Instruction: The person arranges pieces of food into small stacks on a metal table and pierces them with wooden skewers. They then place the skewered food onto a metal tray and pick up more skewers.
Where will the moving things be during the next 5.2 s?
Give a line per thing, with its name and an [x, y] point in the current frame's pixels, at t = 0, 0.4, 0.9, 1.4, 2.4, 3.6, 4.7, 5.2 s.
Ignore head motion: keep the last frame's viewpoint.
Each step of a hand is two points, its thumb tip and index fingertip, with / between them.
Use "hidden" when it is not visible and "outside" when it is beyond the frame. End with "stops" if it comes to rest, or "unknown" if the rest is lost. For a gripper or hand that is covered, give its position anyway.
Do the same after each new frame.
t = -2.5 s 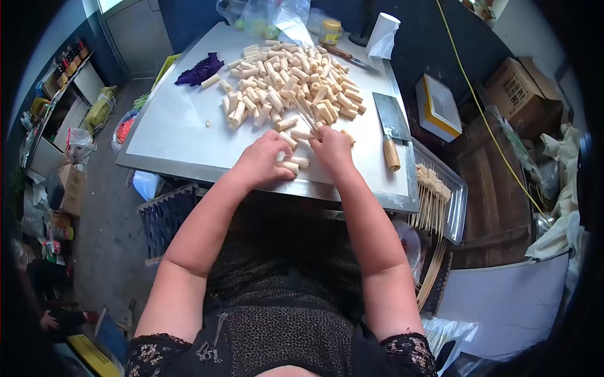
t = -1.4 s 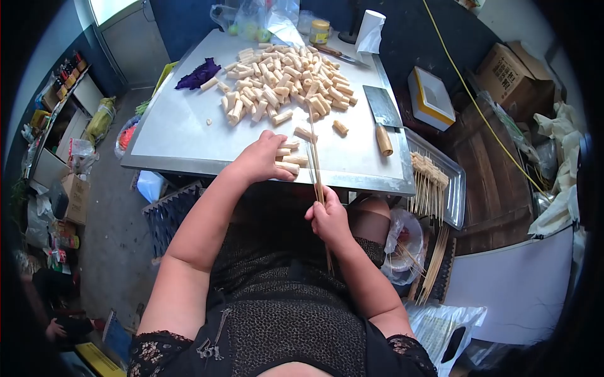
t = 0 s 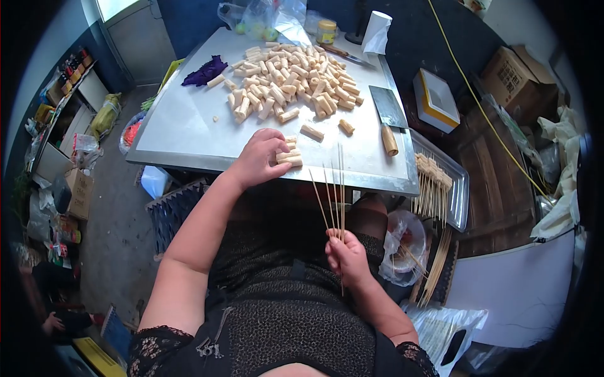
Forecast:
small bunch of wooden skewers: [337, 219] [328, 210] [326, 199] [309, 166] [332, 206] [306, 166] hidden [456, 174]
left hand: [287, 165]/[284, 150] [286, 160]/[283, 154] [287, 161]/[284, 158] [284, 162]/[283, 158] [292, 163]/[285, 154] [290, 163]/[288, 158] [306, 148]/[309, 136] [321, 112]/[329, 110]
right hand: [333, 238]/[328, 233] [322, 226]/[319, 222] [317, 215]/[317, 211] [304, 179]/[300, 178] [331, 229]/[326, 216] [306, 182]/[303, 172] [445, 199]/[444, 202] [447, 201]/[446, 196]

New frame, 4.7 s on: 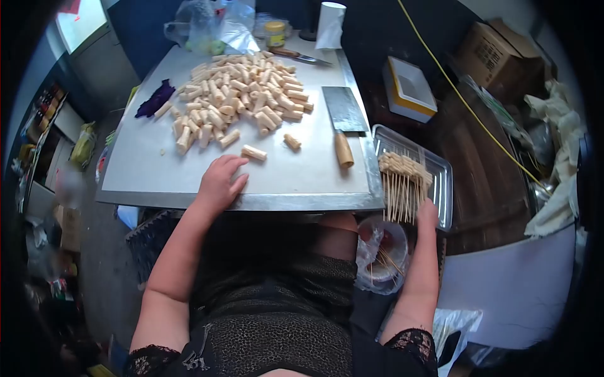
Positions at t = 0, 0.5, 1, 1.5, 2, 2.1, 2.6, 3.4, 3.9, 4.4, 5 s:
stack of pale food rolls: hidden [276, 121] [263, 169] [261, 165] [261, 167] [263, 166] [261, 166] [262, 166] [264, 165] [267, 167] [267, 171]
small bunch of wooden skewers: hidden [430, 176] [277, 154] [251, 146] [274, 163] [278, 188] [266, 209] [289, 248] [281, 237] [267, 212] [253, 205]
left hand: [243, 176]/[244, 162] [263, 129]/[272, 125] [240, 185]/[250, 171] [235, 189]/[231, 170] [236, 198]/[245, 150] [241, 200]/[246, 156] [244, 204]/[238, 158] [239, 191]/[237, 181] [237, 189]/[235, 183] [239, 189]/[237, 184] [220, 183]/[217, 178]
right hand: [422, 202]/[423, 203] [421, 208]/[420, 202] [280, 171]/[279, 160] [256, 161]/[260, 157] [271, 175]/[268, 169] [274, 205]/[273, 189] [265, 225]/[266, 200] [287, 267]/[284, 260] [278, 253]/[276, 246] [264, 226]/[261, 221] [251, 217]/[248, 214]

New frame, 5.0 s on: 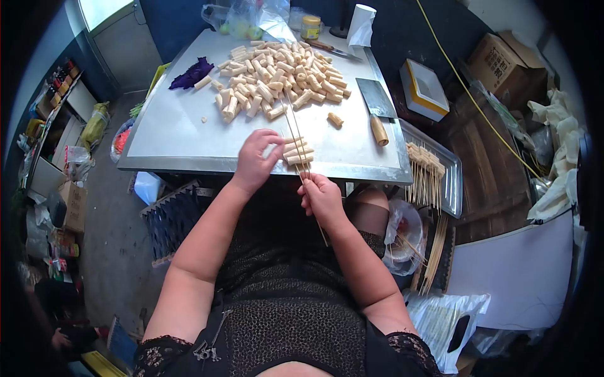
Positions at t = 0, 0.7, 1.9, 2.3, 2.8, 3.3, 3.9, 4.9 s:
stack of pale food rolls: [297, 152] [299, 150] [298, 154] [417, 150] [417, 150] [417, 150] hidden hidden
stack of pale food rolls: hidden hidden hidden hidden hidden hidden [310, 96] [291, 147]
small bunch of wooden skewers: [305, 170] [340, 213] [320, 185] [379, 188] [431, 189] [463, 191] hidden [299, 123]
left hand: [279, 145]/[276, 139] [298, 156]/[296, 150] [297, 156]/[296, 151] [284, 149]/[284, 139] [291, 149]/[292, 142] [283, 112]/[283, 106] [322, 108]/[315, 102] [295, 161]/[288, 128]
right hand: [304, 180]/[298, 178] [341, 233]/[338, 222] [320, 203]/[316, 192] [428, 192]/[427, 183] [438, 193]/[438, 195] [455, 205]/[455, 199] [402, 189]/[401, 180] [305, 135]/[304, 132]

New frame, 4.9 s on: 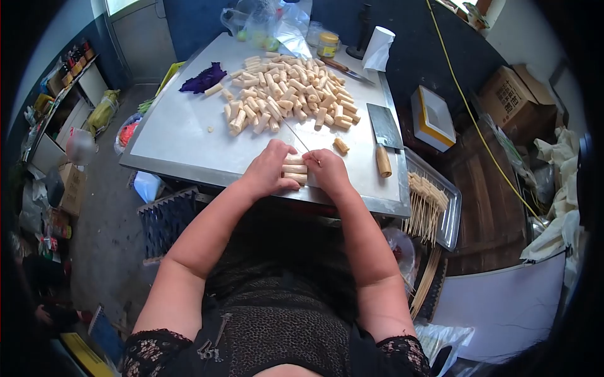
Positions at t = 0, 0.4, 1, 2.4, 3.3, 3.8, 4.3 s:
small bunch of wooden skewers: [305, 146] [328, 139] [332, 164] [317, 230] [309, 209] [302, 209] [296, 226]
left hand: [297, 184]/[293, 151] [272, 128]/[259, 111] [289, 188]/[299, 176] [293, 180]/[292, 170] [293, 177]/[291, 174] [294, 174]/[292, 169] [294, 184]/[292, 173]
right hand: [309, 159]/[308, 155] [319, 150]/[314, 146] [331, 163]/[334, 148] [330, 272]/[327, 256] [317, 239]/[313, 225] [312, 232]/[309, 216] [431, 284]/[432, 283]

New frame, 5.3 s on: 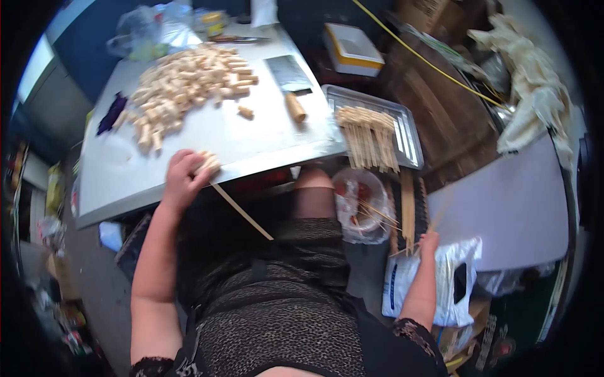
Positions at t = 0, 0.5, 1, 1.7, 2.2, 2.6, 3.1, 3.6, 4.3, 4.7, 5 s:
stack of pale food rolls: [208, 164] [207, 163] [208, 160] [205, 160] [205, 159] [228, 142] [359, 109] [359, 109] hidden hidden hidden
stack of pale food rolls: hidden hidden hidden hidden hidden hidden hidden hidden [144, 146] [208, 151] [200, 153]
small bunch of wooden skewers: [240, 209] [238, 205] [243, 204] [231, 200] [227, 197] [261, 181] hidden hidden hidden hidden hidden
large bunch of wooden skewers: [431, 229] [273, 200] [278, 205] [285, 199] [245, 181] [278, 168] [378, 133] [380, 132] [340, 164] [259, 167] [263, 216]
left hand: [206, 171]/[200, 161] [207, 174]/[200, 165] [206, 168]/[200, 162] [206, 172]/[203, 167] [206, 173]/[204, 168] [208, 162]/[197, 147] [206, 159]/[204, 151] [199, 159]/[198, 150] [150, 154]/[146, 141] [205, 162]/[210, 142] [195, 161]/[190, 141]
right hand: [428, 231]/[424, 234] [285, 221]/[286, 215] [280, 226]/[280, 221] [281, 223]/[281, 219] [245, 199]/[241, 193] [286, 197]/[282, 181] [372, 144]/[373, 139] [382, 147]/[381, 144] [339, 184]/[332, 180] [257, 183]/[250, 182] [261, 229]/[254, 231]

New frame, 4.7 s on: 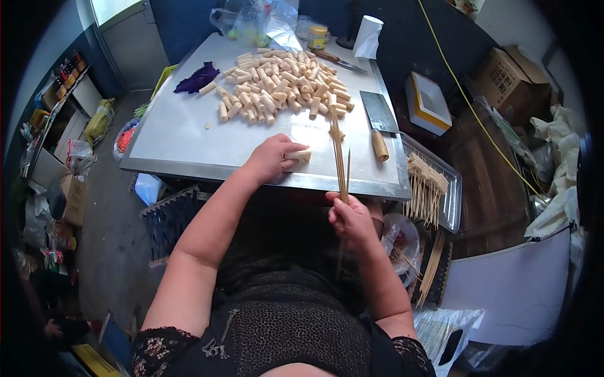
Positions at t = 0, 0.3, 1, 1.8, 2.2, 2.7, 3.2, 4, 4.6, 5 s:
large bunch of wooden skewers: [343, 188] [328, 231] [316, 192] [337, 225] [337, 227] [329, 210] [323, 181] [338, 222] [344, 224] [329, 194]
left hand: [291, 164]/[302, 148] [287, 160]/[290, 141] [291, 180]/[293, 142] [291, 171]/[293, 153] [291, 165]/[290, 159] [291, 166]/[291, 163] [279, 152]/[278, 147] [298, 164]/[295, 160] stops
right hand: [338, 201]/[330, 198] [324, 241]/[315, 241] [311, 198]/[305, 201] [331, 240]/[325, 236] [329, 241]/[326, 236] [320, 221]/[317, 217] [316, 198]/[310, 194] [332, 237]/[325, 233] [334, 237]/[331, 231] [320, 205]/[316, 200]

